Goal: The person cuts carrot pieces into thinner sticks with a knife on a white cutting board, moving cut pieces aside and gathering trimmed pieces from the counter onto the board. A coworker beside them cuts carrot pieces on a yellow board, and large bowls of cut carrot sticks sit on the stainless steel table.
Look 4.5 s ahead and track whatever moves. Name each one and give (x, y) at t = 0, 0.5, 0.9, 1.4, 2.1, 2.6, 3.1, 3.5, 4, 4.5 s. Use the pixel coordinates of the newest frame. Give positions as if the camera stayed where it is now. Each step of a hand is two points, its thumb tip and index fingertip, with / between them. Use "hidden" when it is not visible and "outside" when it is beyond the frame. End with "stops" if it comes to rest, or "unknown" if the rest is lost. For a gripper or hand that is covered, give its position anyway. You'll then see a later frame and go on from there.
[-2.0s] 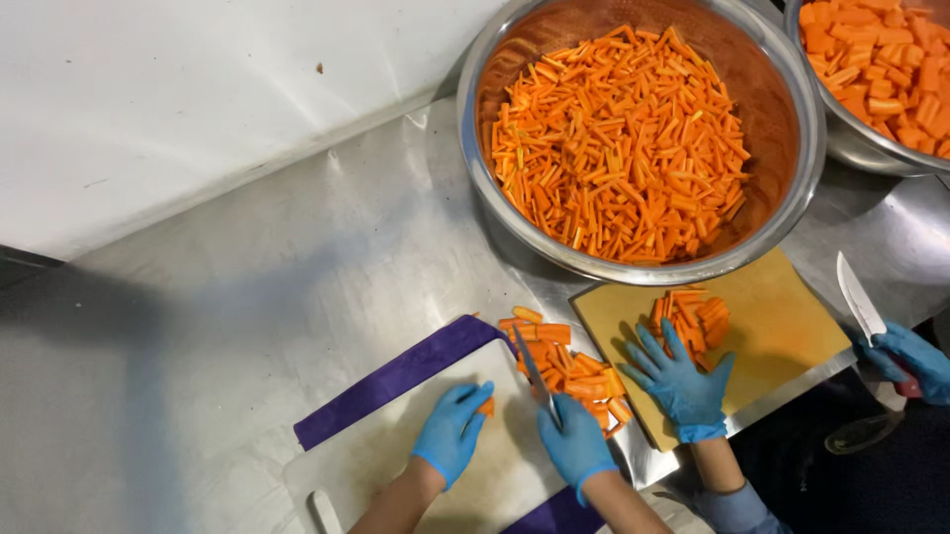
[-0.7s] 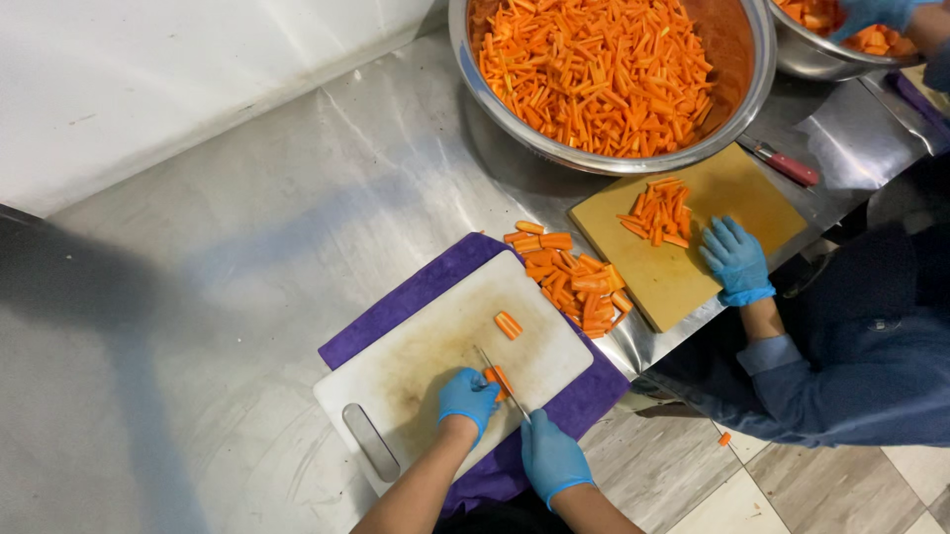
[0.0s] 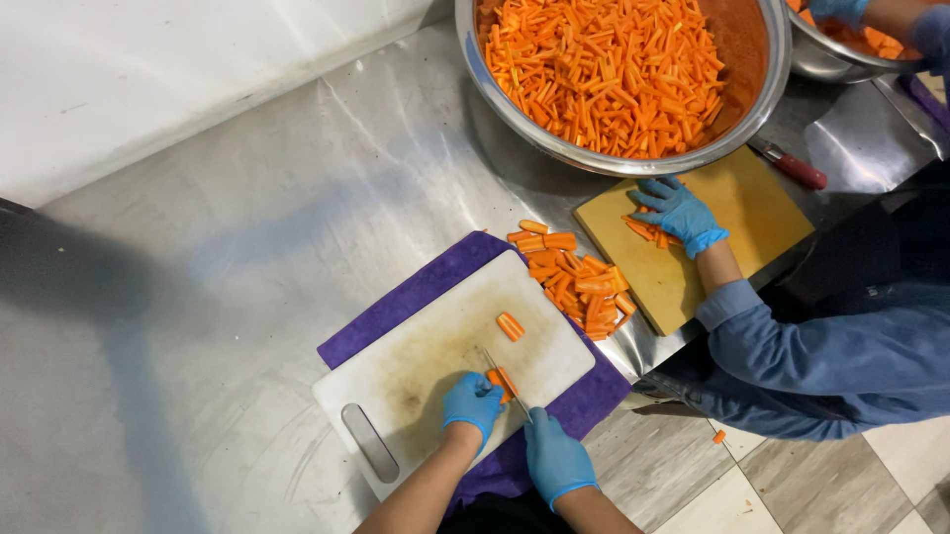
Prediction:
steel kitchen knife: (515, 398) (519, 406) (556, 400) (539, 385) (551, 379) (537, 395) (533, 401) (526, 390) (481, 392) (593, 329)
carrot piece: (500, 383) (506, 393) (543, 381) (530, 371) (527, 368) (521, 374) (523, 380) (521, 372) stops
left hand: (504, 381)/(496, 384) (513, 392)/(508, 392) (537, 383)/(532, 384) (530, 369)/(524, 369) (526, 368)/(515, 368) (526, 364)/(524, 368) (523, 377)/(519, 382) (507, 368)/(489, 369) (519, 364)/(476, 328) (529, 393)/(513, 353)
right hand: (519, 417)/(527, 406) (527, 418)/(536, 407) (556, 422)/(570, 419) (545, 403)/(553, 397) (550, 391)/(556, 390) (541, 403)/(550, 403) (540, 414)/(549, 415) (517, 404)/(523, 389) (557, 333)/(561, 325) (740, 233)/(736, 207)

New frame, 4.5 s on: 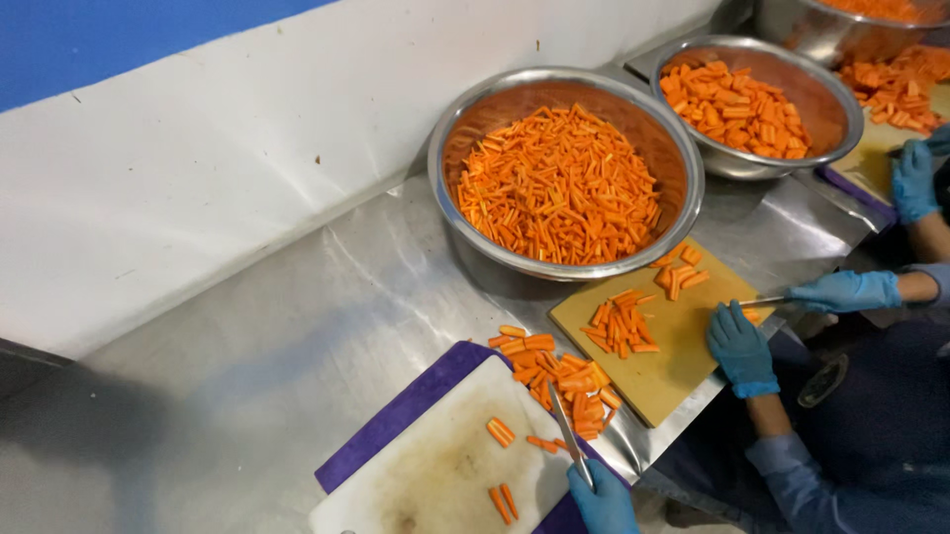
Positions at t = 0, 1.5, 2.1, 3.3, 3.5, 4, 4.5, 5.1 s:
steel kitchen knife: (572, 442) (523, 498) (525, 505) (572, 409) (555, 377) (521, 448) (533, 500) (530, 491)
carrot piece: (500, 432) (426, 497) (500, 485) hidden hidden hidden hidden hidden
left hand: (513, 529)/(494, 479) (426, 491)/(436, 487) (503, 475)/(496, 482) (536, 511)/(543, 480) (468, 488)/(474, 475) (497, 480)/(487, 478) (517, 469)/(509, 473) (516, 470)/(508, 474)
right hand: (701, 320)/(690, 294) (503, 504)/(518, 487) (525, 517)/(534, 506) (563, 418)/(581, 399) (549, 385)/(562, 366) (521, 463)/(532, 458) (532, 519)/(547, 517) (533, 508)/(545, 508)

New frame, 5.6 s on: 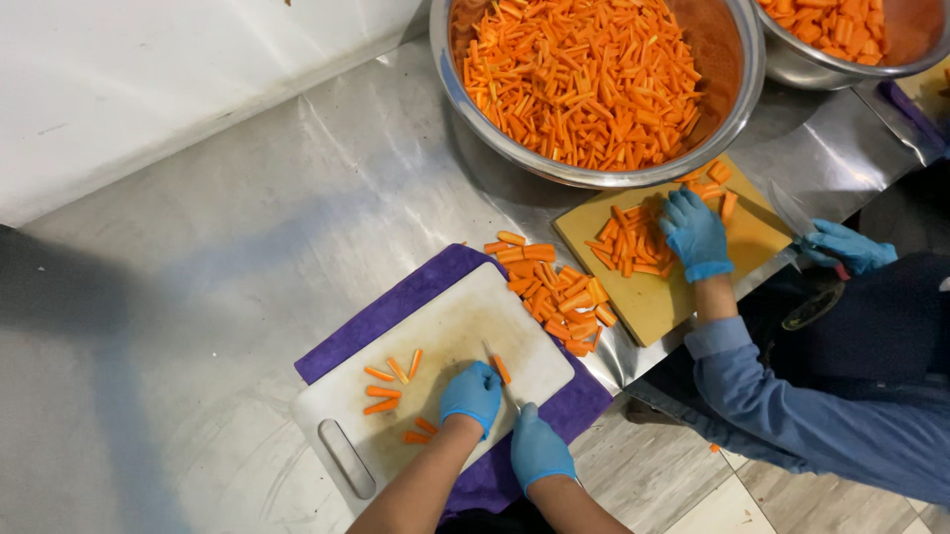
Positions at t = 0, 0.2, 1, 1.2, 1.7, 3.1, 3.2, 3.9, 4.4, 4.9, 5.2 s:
steel kitchen knife: (508, 390) (506, 385) (552, 307) (503, 335) (517, 383) (520, 388) (518, 386) (545, 425) (526, 320) (518, 390) (511, 395)
carrot piece: (500, 369) (505, 367) (424, 363) (424, 363) (424, 363) (424, 363) (424, 363) (424, 363) hidden hidden hidden
carrot piece: hidden hidden hidden (509, 364) (498, 368) (509, 368) (509, 368) (466, 358) (434, 351) stops
left hand: (496, 373)/(491, 373) (497, 378)/(499, 356) (487, 399)/(493, 385) (437, 383)/(440, 375) (496, 365)/(482, 369) (504, 377)/(493, 364) (504, 378)/(493, 365) (496, 379)/(502, 373) (501, 400)/(493, 392) (498, 378)/(486, 371) (496, 377)/(485, 373)
right hand: (514, 412)/(523, 408) (514, 409)/(520, 400) (552, 306)/(556, 297) (496, 346)/(499, 343) (526, 401)/(533, 393) (524, 402)/(535, 397) (524, 402)/(533, 395) (559, 442)/(560, 415) (521, 329)/(536, 332) (522, 408)/(531, 405) (518, 418)/(529, 416)

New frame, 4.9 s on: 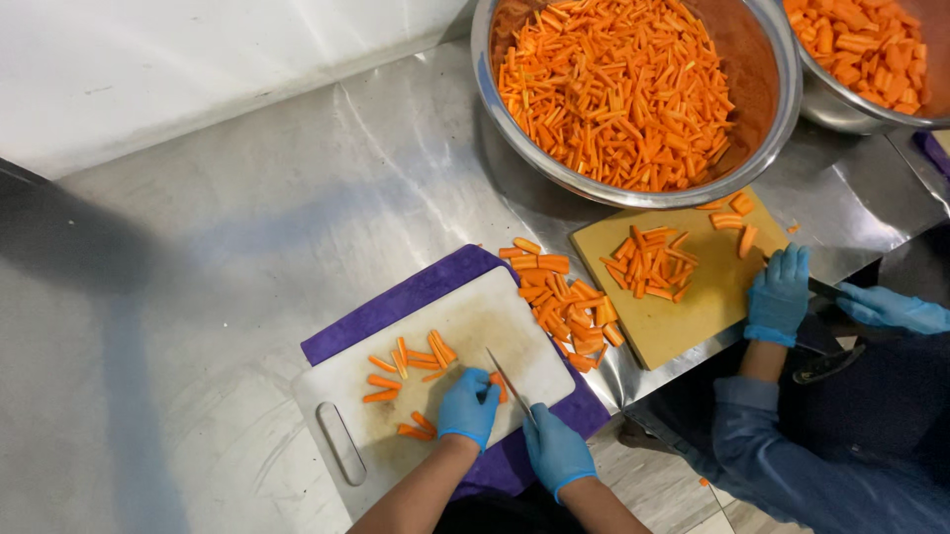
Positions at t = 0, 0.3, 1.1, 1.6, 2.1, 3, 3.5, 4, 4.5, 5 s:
steel kitchen knife: (520, 398) (512, 402) (504, 400) (571, 417) (579, 280) (516, 413) (512, 413) (506, 410) (515, 408) (525, 406)
left hand: (500, 383)/(490, 374) (499, 382)/(489, 376) (484, 380)/(480, 369) (467, 394)/(477, 384) (489, 400)/(506, 372) (496, 386)/(486, 387) (494, 387)/(485, 390) (492, 383)/(487, 384) (529, 435)/(544, 408) (451, 396)/(455, 385)
right hand: (521, 416)/(531, 414) (516, 425)/(527, 424) (518, 428)/(525, 410) (573, 434)/(582, 420) (576, 286)/(583, 279) (520, 434)/(530, 432) (520, 433)/(530, 430) (510, 428)/(523, 426) (522, 426)/(522, 410) (542, 419)/(532, 391)

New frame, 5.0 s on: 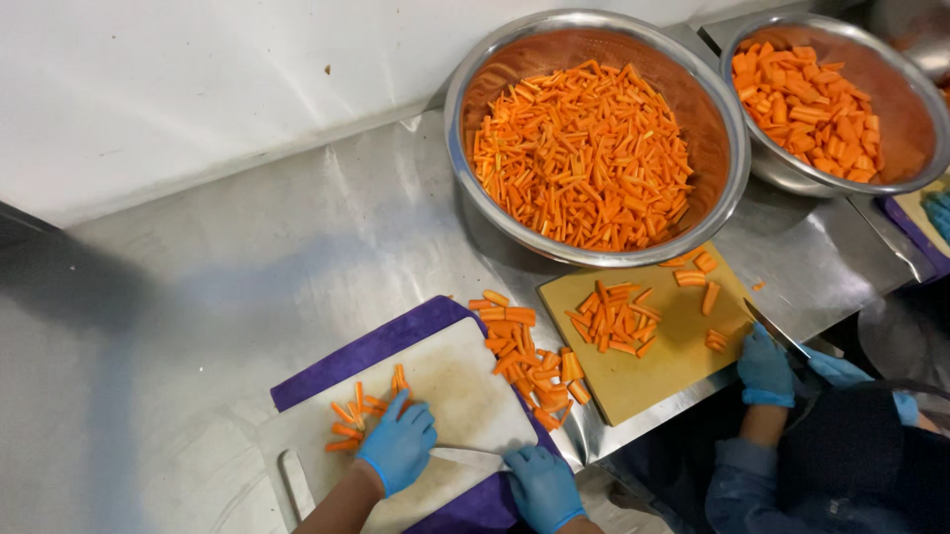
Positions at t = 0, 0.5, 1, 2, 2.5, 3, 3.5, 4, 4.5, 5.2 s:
steel kitchen knife: (487, 460) (491, 435) stops
handful of carrot slices: (537, 374) (537, 367) (525, 342) (245, 495) (224, 495) stops
handful of carrot slices: hidden hidden hidden (517, 359) (517, 359) (517, 359) (512, 351) (512, 357) (245, 515) (238, 514)
left hand: (420, 447)/(425, 435) (481, 336)/(465, 295) (524, 360)/(518, 335) (222, 465)/(240, 453) (234, 459)/(230, 456) (479, 374)/(483, 348) (507, 400)/(495, 325) (504, 367)/(503, 345) (278, 525)/(241, 482) (497, 345)/(520, 304)
right hand: (506, 475)/(497, 444) (522, 426)/(562, 372) (516, 353)/(531, 312) (575, 321)/(577, 323) (651, 369)/(651, 349) (542, 419)/(542, 363) (503, 382)/(493, 311) (503, 361)/(497, 335) (255, 516)/(239, 475) (523, 403)/(503, 338)

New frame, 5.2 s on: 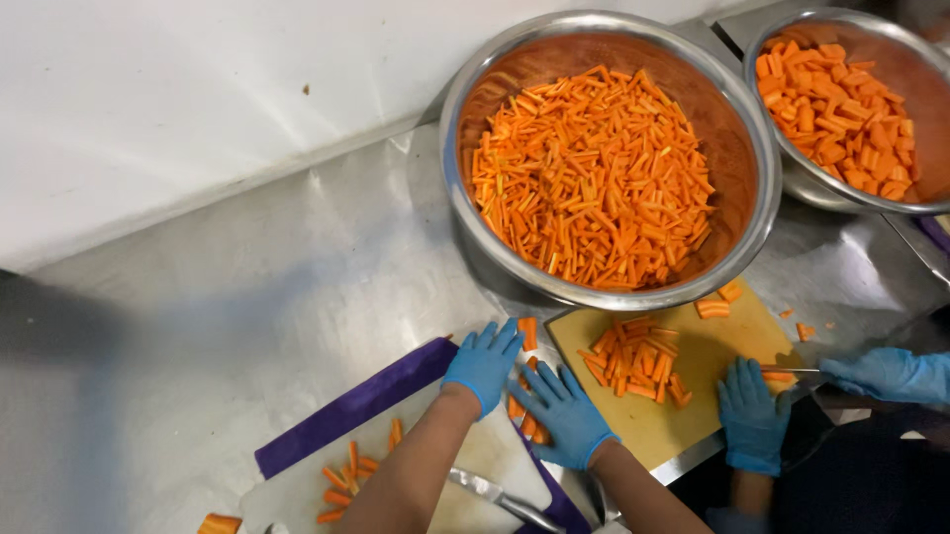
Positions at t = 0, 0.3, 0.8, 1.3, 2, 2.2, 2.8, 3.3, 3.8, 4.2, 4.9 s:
steel kitchen knife: (497, 494) (497, 494) (497, 494) (497, 494) (497, 494) (497, 494) (497, 494) (497, 494) (497, 494) (487, 505) (362, 507)
small handful of carrot slices: (525, 398) (526, 380) (406, 497) outside outside (212, 522) stops
left hand: (500, 380)/(523, 334) (510, 364)/(527, 345) (401, 481)/(426, 469) (348, 532)/(368, 510) outside outside outside/(311, 527) outside/(390, 531) outside (366, 525)/(361, 512) (369, 511)/(361, 497)
right hand: (530, 447)/(506, 376) (513, 428)/(498, 395) (530, 411)/(524, 401) outside (549, 436)/(551, 426) (552, 432)/(556, 419) (417, 485)/(412, 472) (540, 436)/(556, 437) (392, 526)/(397, 487) (491, 514)/(486, 479) (372, 496)/(392, 483)

